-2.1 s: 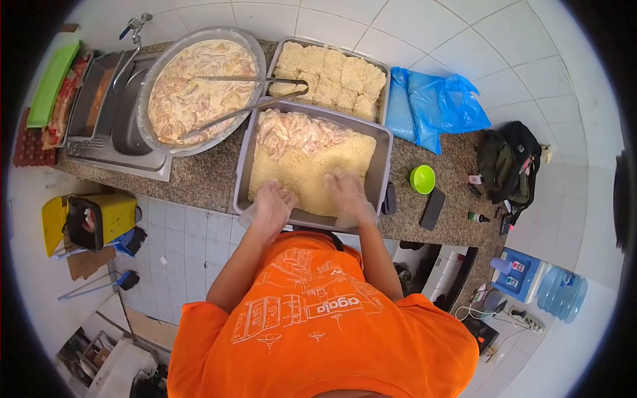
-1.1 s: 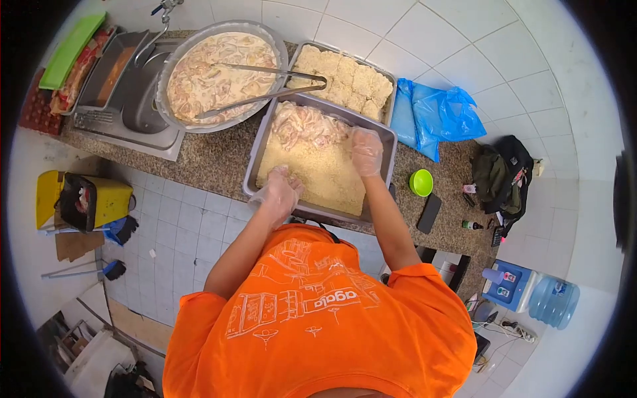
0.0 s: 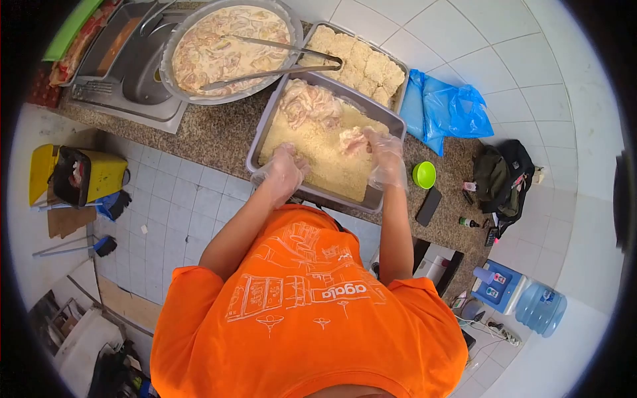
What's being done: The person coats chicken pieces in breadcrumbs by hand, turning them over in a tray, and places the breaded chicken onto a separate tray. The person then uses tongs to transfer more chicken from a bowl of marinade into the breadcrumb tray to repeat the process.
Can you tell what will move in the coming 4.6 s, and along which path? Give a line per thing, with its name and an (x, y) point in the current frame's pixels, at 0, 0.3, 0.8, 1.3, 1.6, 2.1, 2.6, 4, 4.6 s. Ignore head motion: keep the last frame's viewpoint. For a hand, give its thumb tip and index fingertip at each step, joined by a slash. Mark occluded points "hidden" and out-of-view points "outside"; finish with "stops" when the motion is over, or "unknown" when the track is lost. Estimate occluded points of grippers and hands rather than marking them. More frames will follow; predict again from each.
chicken piece: (353, 140) (340, 145) (338, 148) (340, 160) (338, 149) (338, 149) (335, 152) hidden hidden
left hand: (289, 142)/(295, 147) (289, 142)/(294, 148) (289, 142)/(294, 148) (290, 142)/(294, 148) (292, 138)/(298, 138) (336, 146)/(356, 146) (286, 133)/(301, 140) (305, 135)/(318, 141) (293, 131)/(306, 130)
right hand: (368, 127)/(368, 140) (365, 144)/(368, 146) (347, 147)/(353, 139) (357, 153)/(359, 147) (369, 148)/(369, 146) (353, 167)/(350, 165) (333, 157)/(330, 144) (370, 119)/(370, 120) (374, 155)/(373, 151)

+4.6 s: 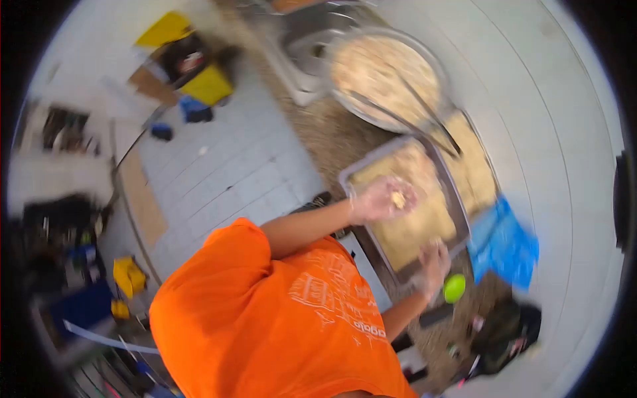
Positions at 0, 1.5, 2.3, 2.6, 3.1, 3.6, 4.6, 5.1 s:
chicken piece: hidden hidden (429, 225) (423, 221) hidden hidden (443, 226) (475, 186)
left hand: (399, 179)/(408, 186) (390, 188)/(383, 193) (397, 189)/(403, 198) (401, 210)/(401, 221) (408, 193)/(402, 200) (389, 180)/(388, 192) (386, 179)/(389, 194) (383, 175)/(388, 187)
right hand: (435, 242)/(435, 239) (416, 243)/(417, 246) (432, 224)/(442, 225) (405, 235)/(409, 237) (406, 222)/(408, 216) (445, 230)/(441, 232) (453, 232)/(460, 225) (486, 189)/(488, 175)

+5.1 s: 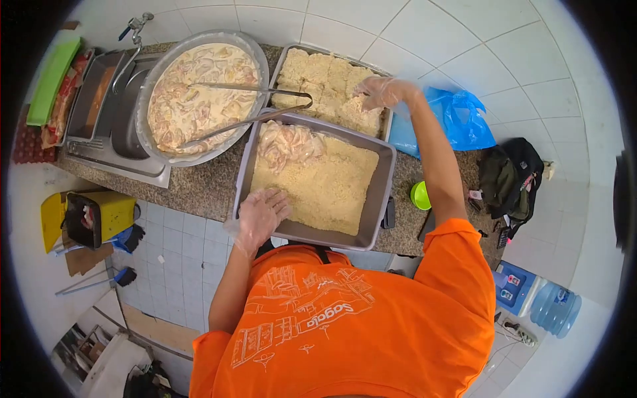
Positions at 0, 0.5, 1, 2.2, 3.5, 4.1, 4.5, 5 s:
chicken piece: hidden (311, 148) (311, 148) (328, 175) (341, 180) (344, 191) (338, 190) (344, 188)
left hand: (261, 188)/(278, 188) (265, 189)/(281, 187) (273, 186)/(289, 189) (268, 189)/(284, 191) (273, 190)/(281, 197) (294, 191)/(303, 193) (319, 187)/(337, 189) (275, 191)/(290, 193)
right hand: (366, 104)/(359, 85) (369, 100)/(371, 87) (333, 165)/(338, 169) (343, 177)/(348, 181) (352, 180)/(351, 177) (343, 196)/(354, 190) (349, 192)/(350, 188) (349, 182)/(351, 178)

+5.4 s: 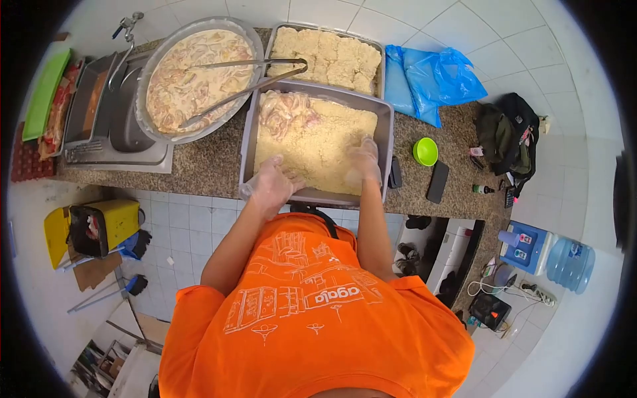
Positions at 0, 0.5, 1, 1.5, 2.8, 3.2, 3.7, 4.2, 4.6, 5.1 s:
chicken piece: (350, 150) (349, 147) (370, 69) (361, 79) stops
chicken piece: hidden (303, 114) (303, 114) (303, 114) (311, 123) (324, 131) (338, 154) (331, 149) (333, 146) (335, 142)
left hand: (280, 153)/(292, 162) (279, 153)/(292, 165) (274, 153)/(289, 163) (270, 156)/(287, 161) (271, 155)/(287, 161) (269, 155)/(285, 159) (267, 155)/(282, 160) (268, 154)/(284, 158) (266, 155)/(283, 158) (319, 149)/(331, 155)
right hand: (355, 143)/(358, 140) (342, 151)/(345, 135) (389, 62)/(378, 48) (362, 73)/(362, 65) (320, 124)/(318, 125) (339, 134)/(341, 136) (349, 145)/(352, 143) (345, 147)/(354, 144) (345, 128)/(352, 129) (348, 170)/(349, 168)

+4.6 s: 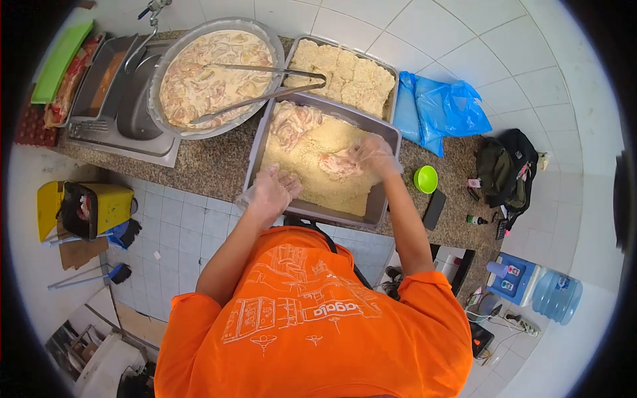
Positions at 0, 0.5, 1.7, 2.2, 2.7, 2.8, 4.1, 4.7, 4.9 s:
chicken piece: (339, 164) (342, 160) (346, 164) (356, 166) hidden hidden hidden (355, 162) (365, 157)
left hand: (274, 164)/(289, 170) (326, 165)/(336, 173) (269, 162)/(283, 169) (272, 163)/(281, 171) (325, 171)/(338, 178) (329, 167)/(344, 173) (345, 162)/(358, 167) (278, 158)/(287, 169) (280, 159)/(290, 169)
right hand: (354, 148)/(360, 150) (350, 189)/(351, 187) (355, 154)/(363, 146) (352, 159)/(373, 147) (342, 184)/(338, 184) (348, 180)/(343, 181) (352, 176)/(353, 169) (356, 160)/(358, 156) (355, 159)/(360, 153)

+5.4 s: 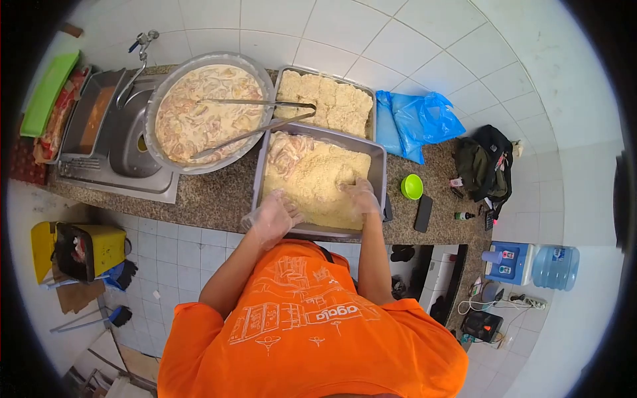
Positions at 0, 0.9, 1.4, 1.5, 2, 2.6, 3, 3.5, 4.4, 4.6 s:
chicken piece: (347, 182) (346, 189) (369, 156) (377, 134) (372, 120) (363, 123) stops
chicken piece: hidden hidden hidden hidden (301, 146) (301, 146) (301, 146) (301, 146) (302, 151) (317, 158)
right hand: (340, 195)/(342, 182) (344, 188)/(350, 174) (382, 150)/(377, 133) (390, 129)/(383, 111) (377, 117)/(366, 110) (360, 120)/(363, 105) (357, 120)/(362, 99) (320, 185)/(323, 181) (307, 141)/(315, 147) (327, 151)/(332, 159)

